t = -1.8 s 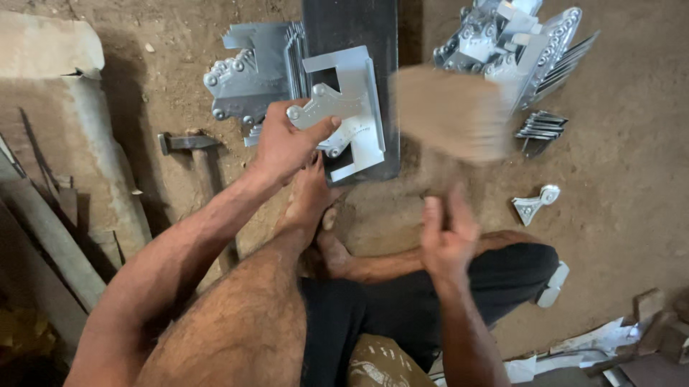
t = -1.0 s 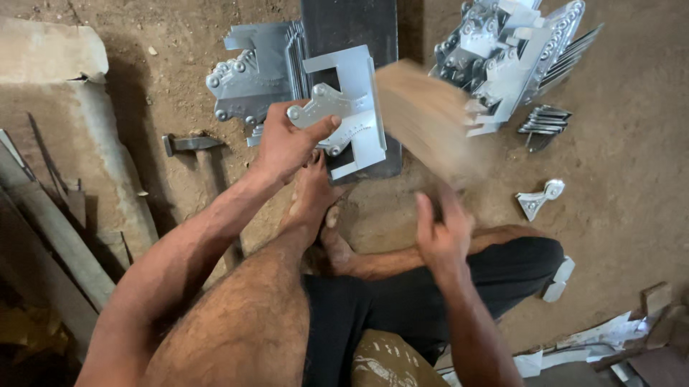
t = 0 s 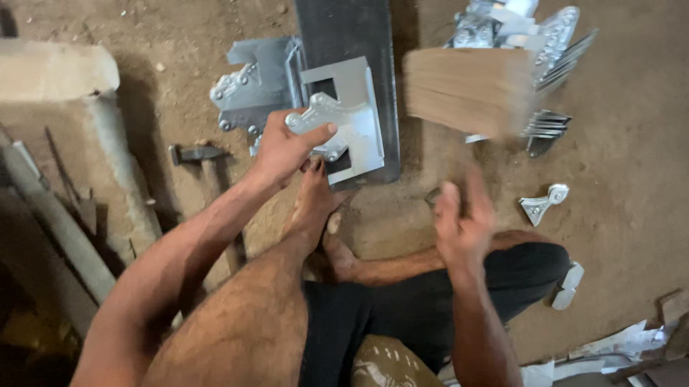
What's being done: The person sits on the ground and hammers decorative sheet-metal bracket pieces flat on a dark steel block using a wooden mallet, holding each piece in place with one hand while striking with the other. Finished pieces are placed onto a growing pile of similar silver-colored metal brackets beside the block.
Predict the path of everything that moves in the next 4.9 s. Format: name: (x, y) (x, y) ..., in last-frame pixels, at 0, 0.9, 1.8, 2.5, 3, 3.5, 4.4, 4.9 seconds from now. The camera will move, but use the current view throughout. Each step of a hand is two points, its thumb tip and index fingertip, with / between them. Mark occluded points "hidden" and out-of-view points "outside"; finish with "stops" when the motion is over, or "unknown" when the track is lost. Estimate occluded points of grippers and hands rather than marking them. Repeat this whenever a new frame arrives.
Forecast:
wooden mallet: (468, 97) (480, 122) (528, 83) (480, 121) (462, 32) (433, 110) (431, 60) (479, 108)
embossed silver sheet-metal bracket: (347, 120) (358, 105) (364, 105) (376, 86) (350, 94) (350, 96) (351, 105) (355, 105)
left hand: (330, 126)/(329, 125) (315, 134)/(349, 119) (315, 128)/(354, 113) (338, 109)/(337, 106) (329, 92)/(320, 100) (326, 99)/(316, 106) (330, 108)/(321, 113) (330, 109)/(320, 114)
right hand: (440, 190)/(457, 162) (455, 176)/(446, 177) (471, 133)/(464, 131) (438, 181)/(460, 150) (440, 136)/(461, 100) (439, 191)/(455, 161) (429, 159)/(453, 124) (442, 178)/(472, 149)

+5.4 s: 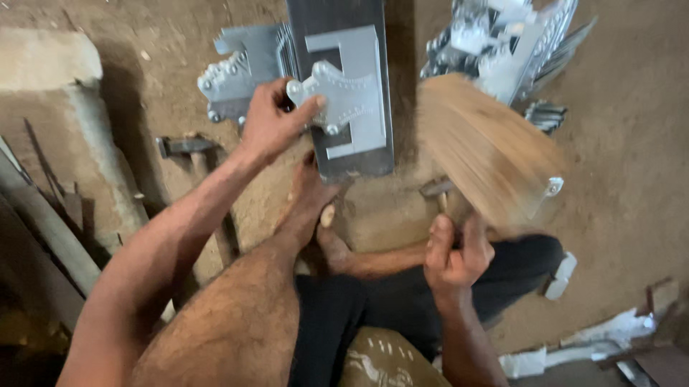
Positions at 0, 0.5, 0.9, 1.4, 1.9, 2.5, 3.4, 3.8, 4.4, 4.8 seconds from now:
wooden mallet: (490, 156) (427, 182) (424, 182) (450, 179) (448, 135) (440, 129) (409, 80) (482, 146) (498, 141) (425, 108)
embossed silver sheet-metal bracket: (348, 95) (398, 92) (500, 65) stops
embossed silver sheet-metal bracket: (245, 73) (245, 73) (245, 73) (242, 92) (334, 86) (346, 98) (343, 100) stops
left hand: (321, 99)/(312, 99) (373, 103)/(365, 96) (274, 55)/(226, 3) (217, 87)/(198, 79) (318, 86)/(305, 76) (333, 96)/(305, 79) (330, 103)/(303, 86) (332, 101)/(319, 91) (325, 105)/(308, 97) (329, 106)/(326, 101)
right hand: (435, 210)/(449, 196) (423, 244)/(440, 217) (421, 243)/(439, 217) (439, 242)/(460, 217) (419, 205)/(437, 185) (423, 198)/(440, 182) (413, 174)/(437, 141) (436, 213)/(461, 191) (438, 201)/(446, 193) (426, 184)/(443, 158)

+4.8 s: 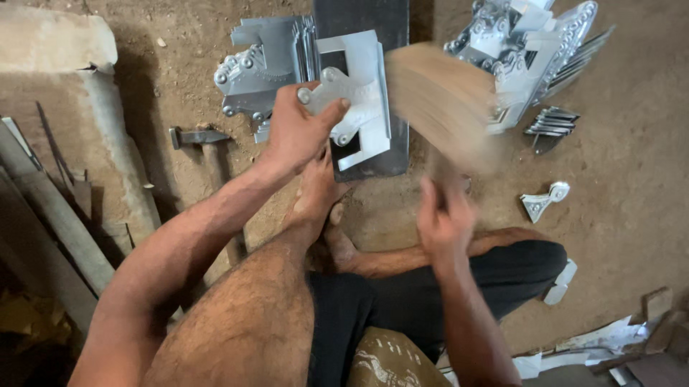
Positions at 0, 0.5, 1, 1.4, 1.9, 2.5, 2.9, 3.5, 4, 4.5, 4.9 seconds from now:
wooden mallet: (444, 110) (532, 87) (472, 147) (512, 111) (508, 116) (510, 113) (554, 89) (504, 47) (516, 91) (450, 58) (495, 125)
embossed silver sheet-metal bracket: (356, 100) (357, 100) (357, 94) (377, 84) (378, 86) (378, 85) (379, 85) (377, 85) (363, 84) stops
left hand: (346, 103)/(343, 98) (343, 104)/(343, 108) (345, 91)/(339, 82) (328, 118)/(371, 100) (330, 123)/(369, 103) (329, 121)/(368, 99) (328, 121)/(368, 97) (326, 112)/(364, 96) (336, 90)/(322, 94) (338, 87)/(321, 85) (339, 87)/(318, 91)
right hand: (440, 186)/(460, 161) (449, 163)/(487, 135) (449, 215)/(474, 197) (478, 169)/(468, 160) (468, 174)/(473, 167) (475, 161)/(478, 147) (487, 137)/(498, 117) (460, 106)/(481, 78) (460, 169)/(494, 133) (444, 151)/(465, 117) (447, 197)/(468, 170)

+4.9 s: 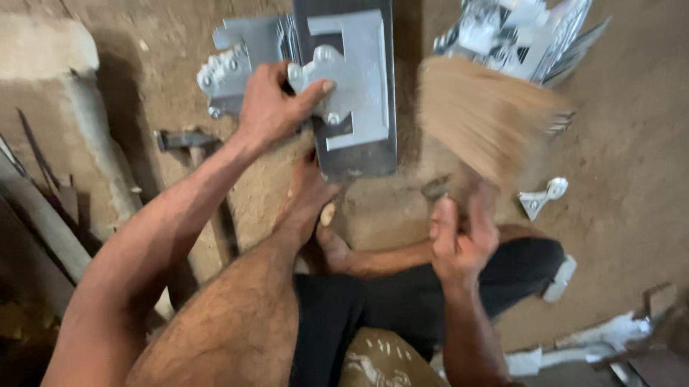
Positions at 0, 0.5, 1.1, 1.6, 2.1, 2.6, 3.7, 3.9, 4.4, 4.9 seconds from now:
wooden mallet: (487, 124) (435, 78) (435, 56) (426, 134) (424, 181) (436, 176) (455, 109) (422, 106) (525, 91) (486, 110)
embossed silver sheet-metal bracket: (351, 82) (350, 81) (351, 82) (350, 81) (523, 86) (509, 72) stops
embossed silver sheet-metal bracket: (243, 65) (243, 65) (243, 65) (243, 65) (243, 65) (243, 79) (347, 86) (348, 92) stops
left hand: (327, 87)/(306, 91) (329, 87)/(314, 83) (328, 87)/(310, 85) (329, 84)/(307, 87) (453, 77)/(451, 21) (222, 101)/(188, 80) (333, 77)/(321, 68) (334, 94)/(328, 93) (332, 99)/(335, 103) (328, 94)/(303, 84)
right hand: (439, 197)/(460, 169) (425, 178)/(443, 150) (426, 161)/(454, 120) (426, 209)/(437, 194) (420, 238)/(438, 213) (430, 237)/(447, 214) (428, 194)/(450, 166) (424, 188)/(442, 164) (443, 158)/(459, 134) (440, 192)/(439, 189)

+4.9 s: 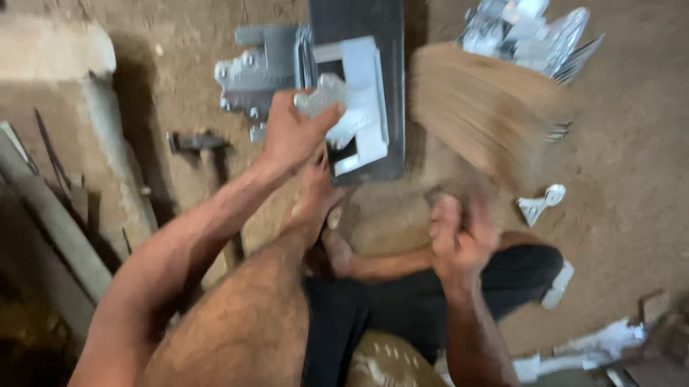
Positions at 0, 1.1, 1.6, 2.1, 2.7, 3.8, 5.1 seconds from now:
wooden mallet: (487, 120) (441, 93) (455, 130) (493, 162) (544, 108) (458, 91) (441, 36)
embossed silver sheet-metal bracket: (353, 105) (350, 107) (354, 110) (349, 109) (364, 82) (365, 85) (354, 89)
left hand: (336, 102)/(312, 92) (337, 112)/(336, 112) (341, 111)/(339, 120) (337, 109)/(337, 111) (322, 99)/(374, 91) (321, 117)/(359, 98) (336, 87)/(324, 94)
right hand: (442, 198)/(441, 195) (425, 180)/(441, 156) (441, 193)/(450, 177) (441, 205)/(447, 197) (497, 158)/(487, 163) (445, 125)/(456, 110) (437, 136)/(462, 97)

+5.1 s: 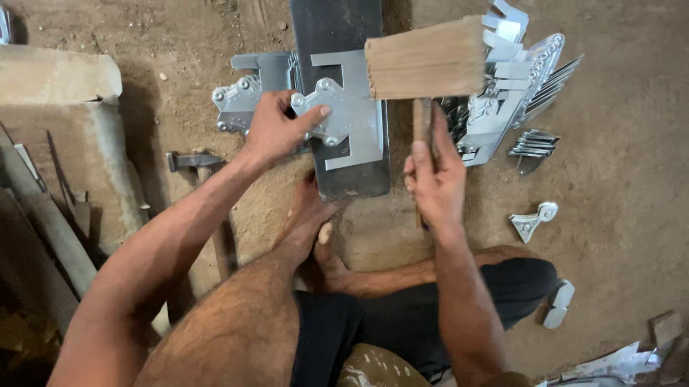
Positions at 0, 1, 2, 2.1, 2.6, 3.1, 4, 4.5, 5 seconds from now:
wooden mallet: (425, 62) (471, 143) (425, 131) (436, 133) (432, 202) (423, 197) (440, 138) (439, 152) (413, 122)
embossed silver sheet-metal bracket: (349, 111) (351, 110) (352, 112) (351, 111) (360, 116) (490, 121) stops
embossed silver sheet-metal bracket: (252, 95) (252, 95) (252, 95) (252, 95) (252, 95) (252, 95) (339, 109) (349, 115) (346, 116)
left hand: (328, 110)/(318, 116) (329, 114)/(314, 117) (330, 112)/(317, 118) (329, 112)/(316, 118) (341, 121)/(334, 126) (281, 74)/(258, 50) (307, 115)/(293, 119) (333, 116)/(330, 130) (332, 119)/(331, 131)
right hand: (425, 154)/(448, 118) (432, 206)/(459, 181) (421, 193)/(435, 169) (423, 208)/(432, 193) (420, 255)/(439, 229) (412, 254)/(432, 228) (423, 217)/(450, 191) (415, 221)/(439, 198) (417, 205)/(436, 179)

